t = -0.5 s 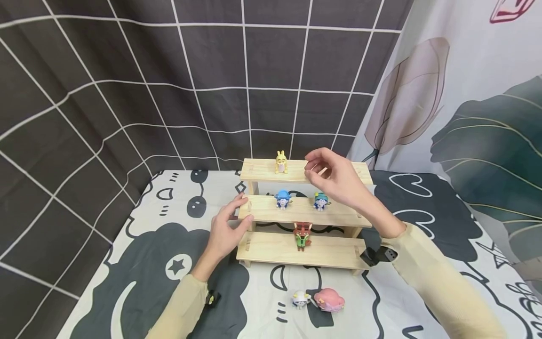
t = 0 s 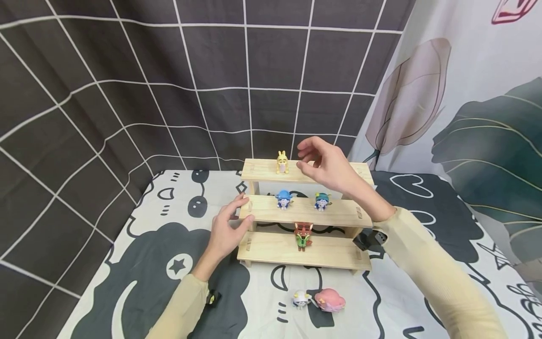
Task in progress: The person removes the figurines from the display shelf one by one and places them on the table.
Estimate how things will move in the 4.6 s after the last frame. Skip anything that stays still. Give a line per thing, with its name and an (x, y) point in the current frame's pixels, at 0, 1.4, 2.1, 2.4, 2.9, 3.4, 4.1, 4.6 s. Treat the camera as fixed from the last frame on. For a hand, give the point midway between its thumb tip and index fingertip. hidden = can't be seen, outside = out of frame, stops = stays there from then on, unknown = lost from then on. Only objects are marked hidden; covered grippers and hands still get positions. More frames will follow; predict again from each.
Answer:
yellow bunny figurine: (282, 162) (283, 162) (285, 164) (292, 169) (308, 194) (326, 222) (338, 249) (352, 263)
right hand: (303, 158) (285, 161) (289, 162) (297, 169) (313, 194) (330, 224) (341, 251) (357, 266)

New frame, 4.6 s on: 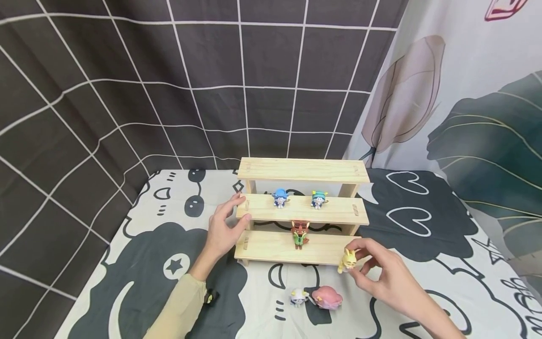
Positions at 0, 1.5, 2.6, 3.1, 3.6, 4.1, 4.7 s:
yellow bunny figurine: (348, 260) (354, 292) (351, 299) stops
right hand: (353, 263) (358, 296) (353, 304) (351, 301) (366, 279) (368, 248) (355, 218)

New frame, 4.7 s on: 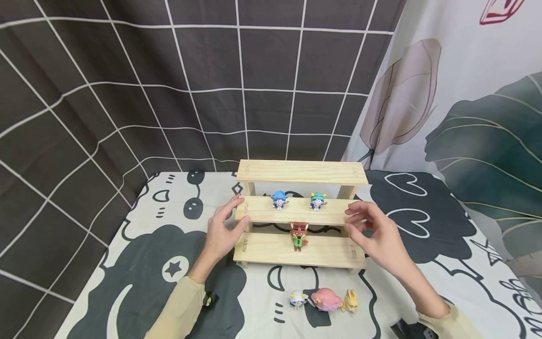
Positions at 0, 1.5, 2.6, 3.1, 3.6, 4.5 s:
teal-hatted figurine: (318, 202) (318, 202) (317, 201) (317, 201) (318, 204) (326, 234)
right hand: (354, 220) (330, 202) (322, 201) (321, 202) (322, 205) (330, 237)

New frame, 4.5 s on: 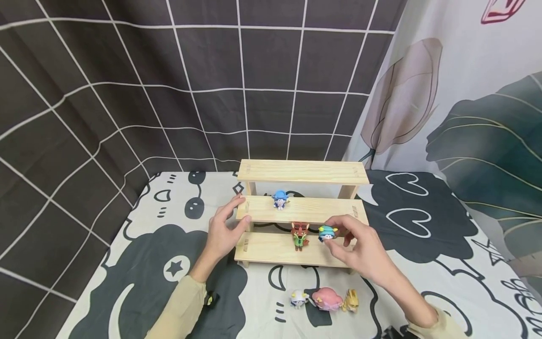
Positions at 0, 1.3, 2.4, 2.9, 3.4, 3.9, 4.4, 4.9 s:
teal-hatted figurine: (327, 234) (355, 274) (370, 287) (368, 290) stops
right hand: (331, 237) (357, 277) (372, 289) (369, 292) (368, 295) (369, 292) (377, 273) (353, 246)

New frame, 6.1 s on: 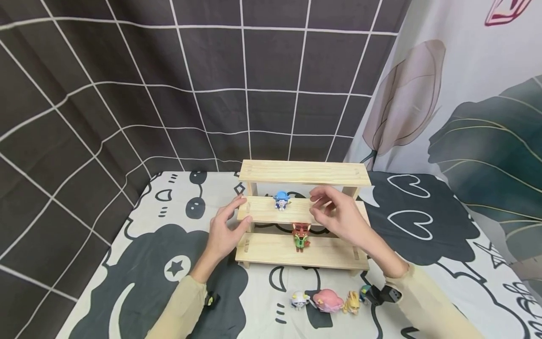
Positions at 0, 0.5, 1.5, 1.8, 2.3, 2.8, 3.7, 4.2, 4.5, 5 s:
blue-hatted figurine: (282, 200) (282, 200) (282, 199) (282, 199) (282, 199) (279, 208) (270, 251) (265, 273) (264, 281) (263, 287)
right hand: (316, 205) (301, 200) (286, 200) (283, 198) (282, 202) (278, 211) (269, 256) (265, 278) (263, 285) (262, 292)

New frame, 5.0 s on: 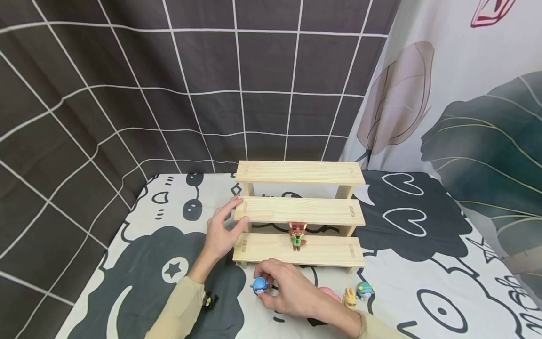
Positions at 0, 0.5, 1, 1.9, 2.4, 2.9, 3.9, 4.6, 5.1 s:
right hand: (260, 291) (260, 296) (260, 298) (259, 294) (286, 251) (308, 235) (304, 235) stops

